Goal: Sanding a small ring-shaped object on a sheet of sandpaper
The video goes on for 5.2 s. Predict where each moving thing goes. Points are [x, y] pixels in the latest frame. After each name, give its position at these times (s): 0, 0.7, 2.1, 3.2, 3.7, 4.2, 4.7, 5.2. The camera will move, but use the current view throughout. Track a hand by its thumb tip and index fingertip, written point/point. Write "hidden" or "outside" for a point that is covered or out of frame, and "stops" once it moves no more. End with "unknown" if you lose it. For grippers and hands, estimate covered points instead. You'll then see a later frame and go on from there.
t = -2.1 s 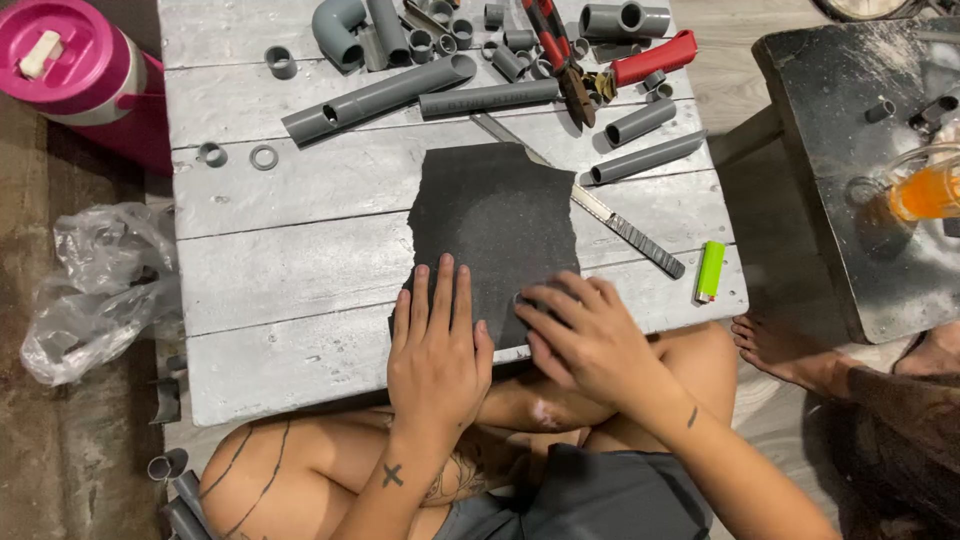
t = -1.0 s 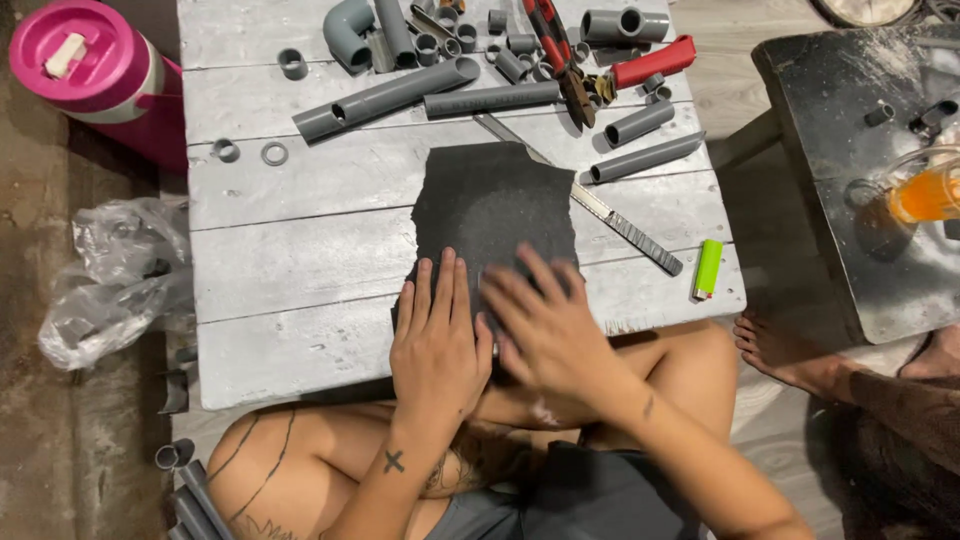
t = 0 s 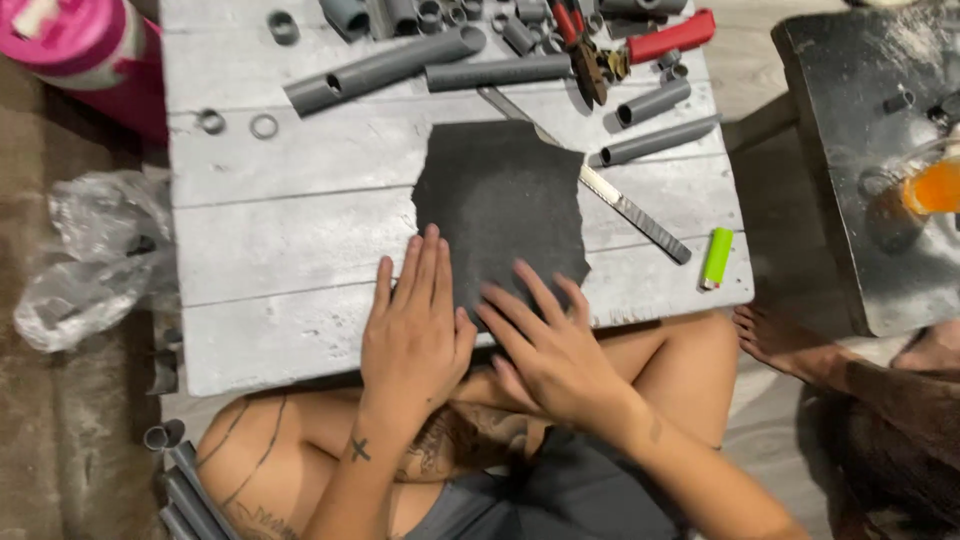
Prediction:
small gray PVC ring: hidden hidden hidden [516, 227] [514, 241] [513, 255] [512, 268] [504, 283]
right hand: [497, 359]/[478, 306] [499, 310]/[479, 249] [529, 325]/[499, 245] [553, 314]/[540, 269] [520, 287]/[517, 237] [533, 297]/[509, 255] [518, 275]/[516, 259] [566, 266]/[553, 260]

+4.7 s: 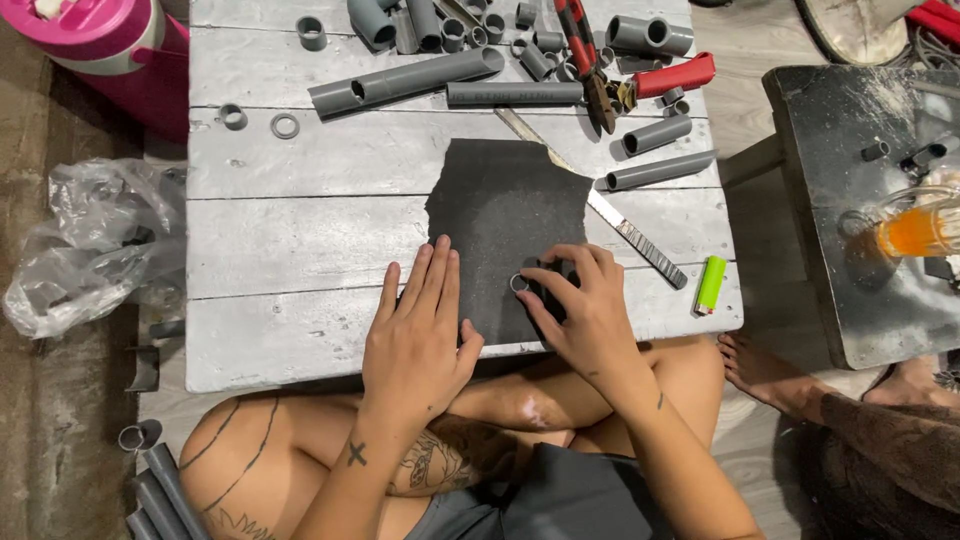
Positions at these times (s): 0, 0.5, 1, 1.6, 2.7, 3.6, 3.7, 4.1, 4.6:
small gray PVC ring: [519, 282] [514, 296] [508, 313] [511, 353] [509, 350] [526, 354] [527, 356] [525, 357] [517, 356]
left hand: [464, 325]/[454, 255] [466, 324]/[454, 254] [474, 326]/[475, 289] [511, 372]/[508, 360] [495, 345]/[497, 348] [510, 348]/[509, 346] [513, 350]/[511, 352] [506, 352]/[512, 357] [507, 351]/[510, 343]
right hand: [523, 289]/[523, 274] [571, 283]/[558, 277] [507, 303]/[510, 303] [516, 347]/[522, 361] [521, 347]/[525, 346] [535, 347]/[533, 355] [536, 350]/[532, 354] [530, 341]/[526, 353] [524, 350]/[524, 358]

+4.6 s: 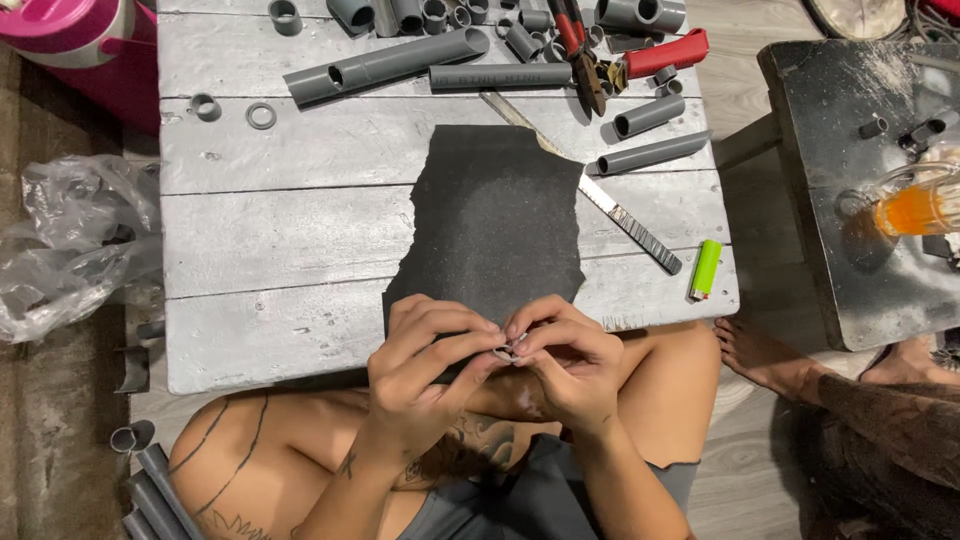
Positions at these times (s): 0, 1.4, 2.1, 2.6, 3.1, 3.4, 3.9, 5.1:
small gray PVC ring: [507, 353] [458, 279] hidden hidden [513, 341] [511, 342] [490, 357] hidden
left hand: [497, 347]/[500, 339] [451, 306]/[427, 270] [461, 302]/[425, 255] [442, 311]/[424, 256] [514, 353]/[509, 338] [501, 357]/[503, 351] [487, 360]/[485, 350] [436, 305]/[414, 252]
right hand: [516, 345]/[516, 353] [479, 280]/[463, 282] [468, 258]/[457, 250] [468, 297]/[483, 298] [521, 356]/[526, 343] [522, 346]/[525, 333] [498, 356]/[494, 360] [470, 245]/[461, 243]

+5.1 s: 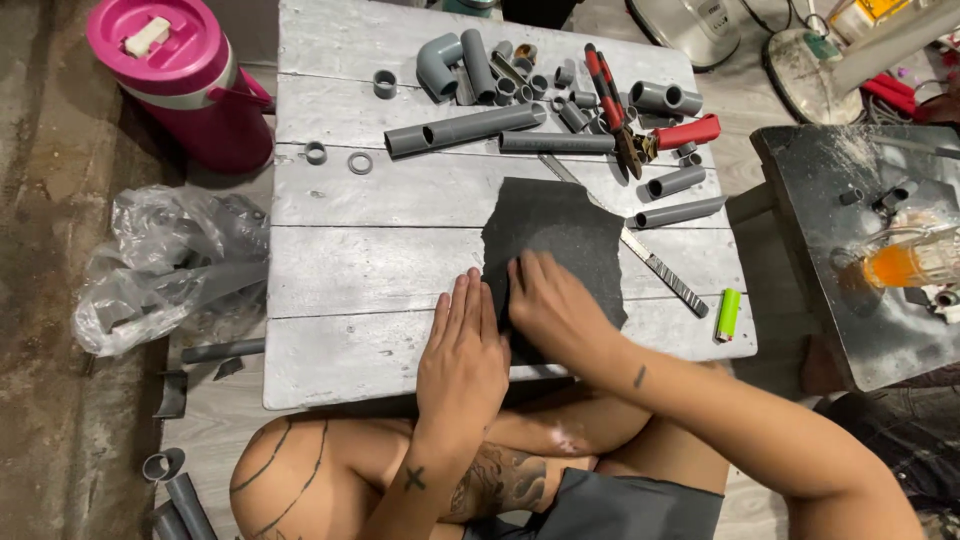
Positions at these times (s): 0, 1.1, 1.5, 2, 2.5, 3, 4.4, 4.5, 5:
small gray PVC ring: hidden [596, 413] [603, 427] [614, 392] [609, 372] [606, 371] [604, 372] [605, 371] [598, 359]
left hand: [501, 332]/[485, 284] [581, 409]/[598, 394] [595, 425]/[606, 407] [611, 398]/[628, 399] [607, 383]/[622, 376] [607, 377]/[614, 377] [612, 381]/[617, 382] [602, 377]/[617, 382] [608, 369]/[603, 354]
right hand: [529, 281]/[520, 278] [606, 408]/[593, 416] [607, 412]/[601, 426] [618, 371]/[607, 387] [610, 362]/[596, 364] [606, 364]/[599, 367] [602, 357]/[592, 364] [601, 356]/[593, 363] [596, 350]/[586, 348]

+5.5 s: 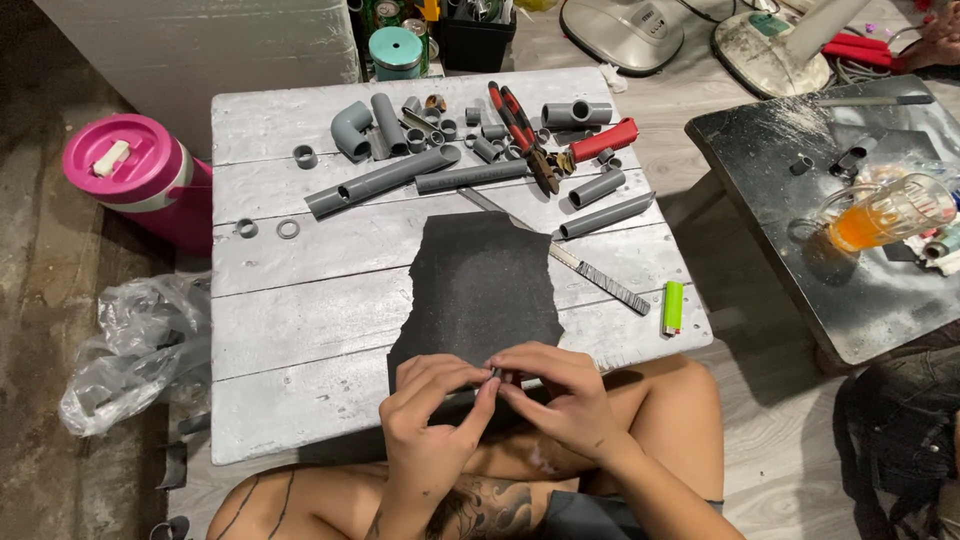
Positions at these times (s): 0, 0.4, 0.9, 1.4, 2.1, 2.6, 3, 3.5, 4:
small gray PVC ring: [497, 374] [486, 362] [470, 300] [460, 256] [451, 303] [476, 365] [470, 389] [471, 355] [486, 335]
left hand: [492, 375]/[485, 378] [487, 376]/[470, 350] [470, 368]/[459, 333] [471, 367]/[457, 334] [469, 366]/[456, 339] [441, 372]/[431, 359] [461, 393]/[450, 385] [427, 372]/[437, 361] [452, 359]/[443, 319]
right hand: [499, 385]/[493, 366] [494, 368]/[488, 354] [466, 302]/[451, 285] [480, 274]/[458, 256] [471, 317]/[448, 306] [482, 356]/[482, 369] [475, 372]/[476, 392] [482, 360]/[472, 364] [516, 350]/[507, 337]

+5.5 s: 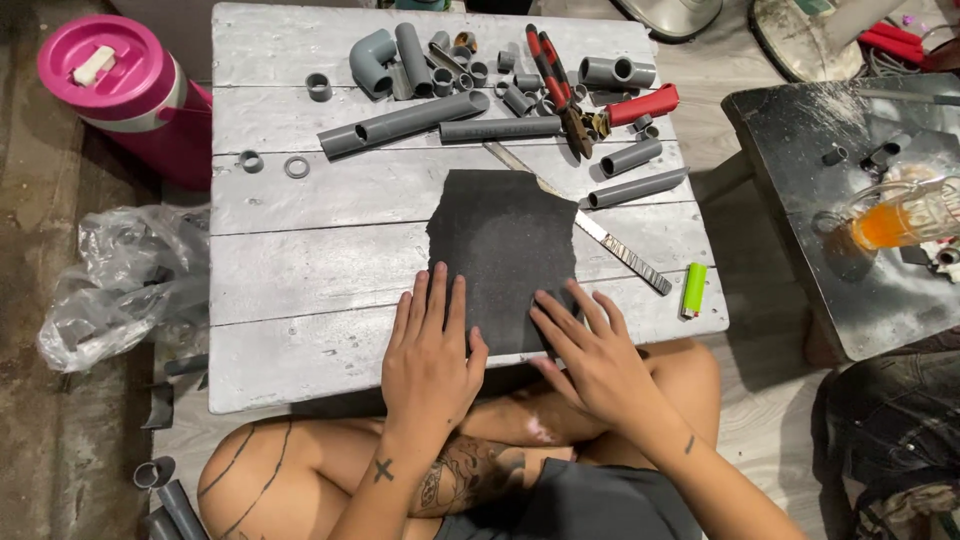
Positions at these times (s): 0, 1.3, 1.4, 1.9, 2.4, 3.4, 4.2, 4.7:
left hand: [472, 328]/[461, 280] [471, 327]/[455, 278] [468, 326]/[455, 278] [468, 323]/[453, 278] [469, 323]/[455, 278] [453, 333]/[444, 281] [457, 327]/[427, 272] [467, 350]/[413, 276]
right hand: [533, 362]/[531, 312] [518, 370]/[498, 322] [501, 341]/[484, 295] [566, 296]/[552, 253] [500, 333]/[477, 284] [491, 347]/[466, 295] [534, 384]/[509, 332] [480, 270]/[451, 224]

